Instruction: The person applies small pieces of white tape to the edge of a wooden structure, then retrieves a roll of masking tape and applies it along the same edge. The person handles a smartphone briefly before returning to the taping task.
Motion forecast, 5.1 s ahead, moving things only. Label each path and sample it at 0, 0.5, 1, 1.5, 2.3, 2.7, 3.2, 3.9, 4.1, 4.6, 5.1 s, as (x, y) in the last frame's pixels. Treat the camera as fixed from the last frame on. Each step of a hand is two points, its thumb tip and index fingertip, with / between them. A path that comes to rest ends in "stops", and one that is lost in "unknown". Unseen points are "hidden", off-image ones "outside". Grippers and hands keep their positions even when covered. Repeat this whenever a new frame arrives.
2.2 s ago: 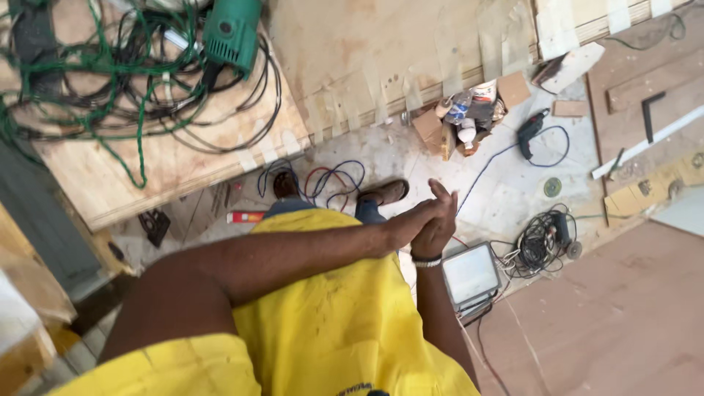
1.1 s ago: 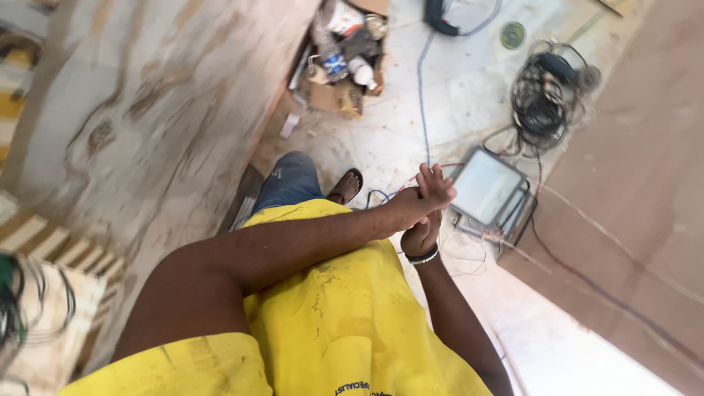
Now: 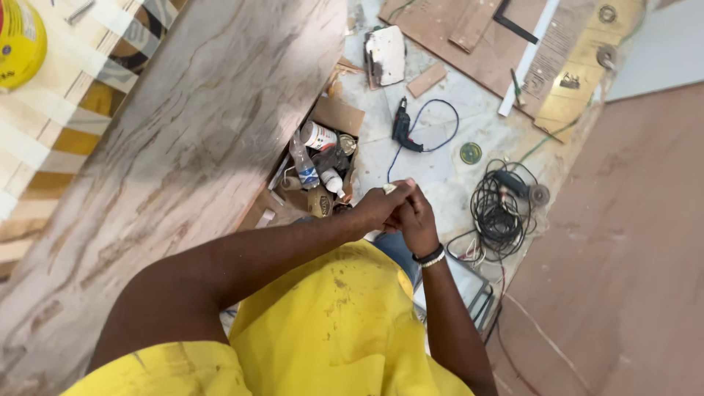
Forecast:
small crumpled wad of white tape: (389, 188) (475, 143) (503, 118) (435, 120) (404, 144) (408, 150) (409, 167) (389, 184) (337, 215) (282, 280) (438, 168)
left hand: (407, 179)/(401, 209) (487, 133)/(476, 168) (528, 102)/(514, 137) (449, 104)/(452, 135) (416, 127)/(418, 153) (417, 134)/(421, 156) (409, 158)/(436, 169) (373, 186)/(400, 188) (324, 226)/(346, 220) (280, 269)/(304, 262) (421, 157)/(443, 177)
right hand: (402, 200)/(395, 186) (489, 153)/(476, 134) (521, 111)/(496, 115) outside outside outside (422, 141)/(396, 138) (391, 181)/(374, 178) (328, 209)/(327, 216) (278, 273)/(267, 282) (435, 171)/(417, 165)

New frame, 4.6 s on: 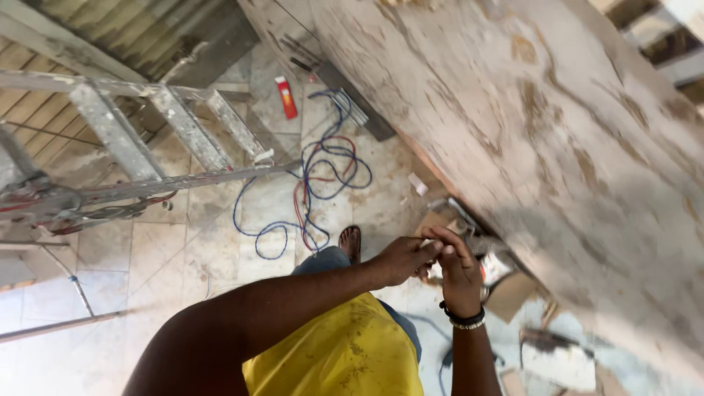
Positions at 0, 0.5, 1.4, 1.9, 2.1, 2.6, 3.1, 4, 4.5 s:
small crumpled wad of white tape: (429, 244) outside outside outside outside outside hidden hidden hidden
left hand: (440, 245)/(434, 266) outside outside outside outside outside outside outside outside
right hand: (447, 249)/(436, 232) outside outside outside outside outside outside outside outside

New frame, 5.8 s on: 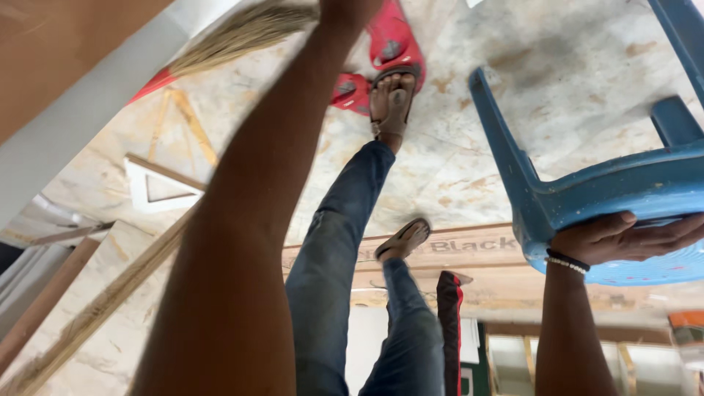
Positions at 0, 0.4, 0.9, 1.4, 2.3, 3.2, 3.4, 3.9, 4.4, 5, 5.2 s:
masking tape roll: hidden (427, 254) outside outside outside outside outside outside outside outside outside
left hand: (430, 6)/outside (409, 250)/(406, 223) outside outside outside outside outside outside outside outside outside
right hand: (628, 219)/(701, 212) (593, 225)/(619, 207) outside outside outside outside outside outside outside outside outside

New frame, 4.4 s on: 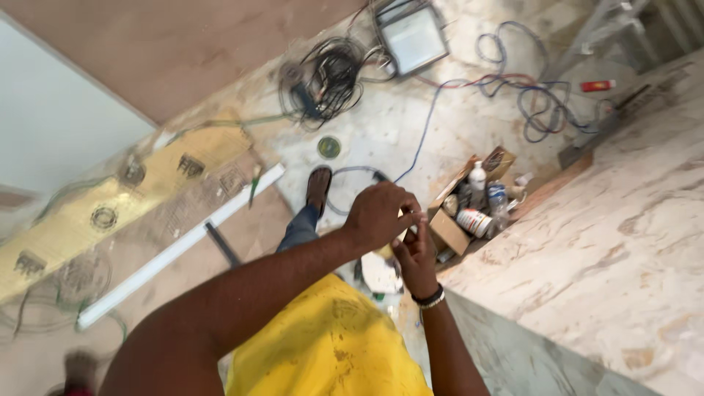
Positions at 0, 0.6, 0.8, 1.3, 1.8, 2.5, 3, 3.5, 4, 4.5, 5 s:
masking tape roll: (405, 229) (448, 119) (490, 93) (591, 80) (703, 50) outside outside outside outside outside outside
left hand: (424, 218)/(412, 214) (497, 69)/(488, 71) (541, 10)/(529, 11) outside outside outside outside outside outside outside outside
right hand: (398, 239)/(412, 208) (454, 121)/(442, 124) (499, 87)/(482, 85) (598, 78)/(584, 80) outside/(699, 55) outside outside outside outside outside outside

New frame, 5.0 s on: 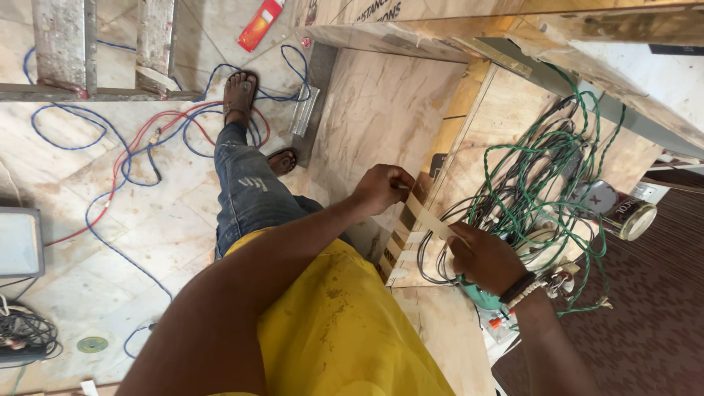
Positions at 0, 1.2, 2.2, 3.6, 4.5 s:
masking tape roll: (462, 244) (467, 241) (486, 225) (479, 252) (464, 263)
left hand: (410, 195)/(410, 190) (431, 218)/(418, 203) (440, 211)/(412, 193) (442, 216)/(415, 188) (409, 191)/(409, 192)
right hand: (451, 240)/(445, 238) (459, 238)/(451, 222) (451, 229)/(447, 223) (472, 259)/(476, 227) (453, 269)/(452, 238)

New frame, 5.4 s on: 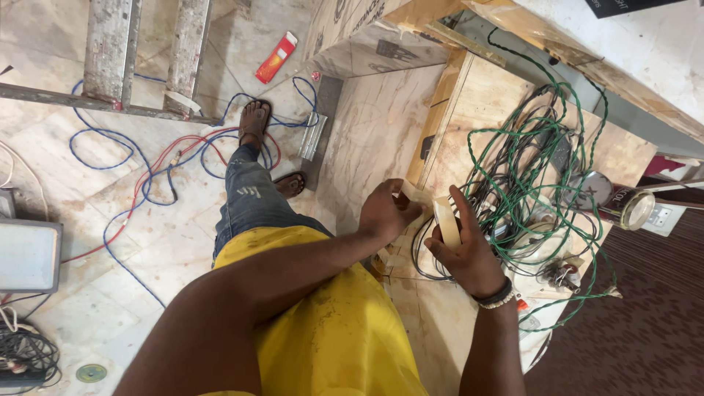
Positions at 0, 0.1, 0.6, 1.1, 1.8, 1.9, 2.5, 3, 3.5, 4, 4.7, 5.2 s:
masking tape roll: (447, 223) (448, 223) (436, 218) (436, 171) (469, 185) (468, 188) (475, 185) (487, 191) (489, 188) (499, 199) stops
left hand: (423, 208)/(405, 190) (419, 201)/(402, 175) (424, 179)/(421, 181) (407, 138)/(408, 148) (425, 155)/(426, 162) (422, 149)/(426, 162) (443, 161)/(419, 153) (451, 162)/(422, 148) (449, 162)/(417, 150) (450, 163)/(421, 143) (446, 166)/(408, 141) (438, 174)/(409, 167)
right hand: (427, 241)/(452, 190) (429, 241)/(457, 189) (440, 235)/(443, 182) (422, 173)/(428, 151) (460, 178)/(459, 183) (462, 180)/(460, 183) (466, 177)/(464, 173) (453, 176)/(458, 180) (454, 182)/(453, 177) (467, 188)/(480, 177) (467, 186)/(476, 180) (472, 185)/(483, 176)

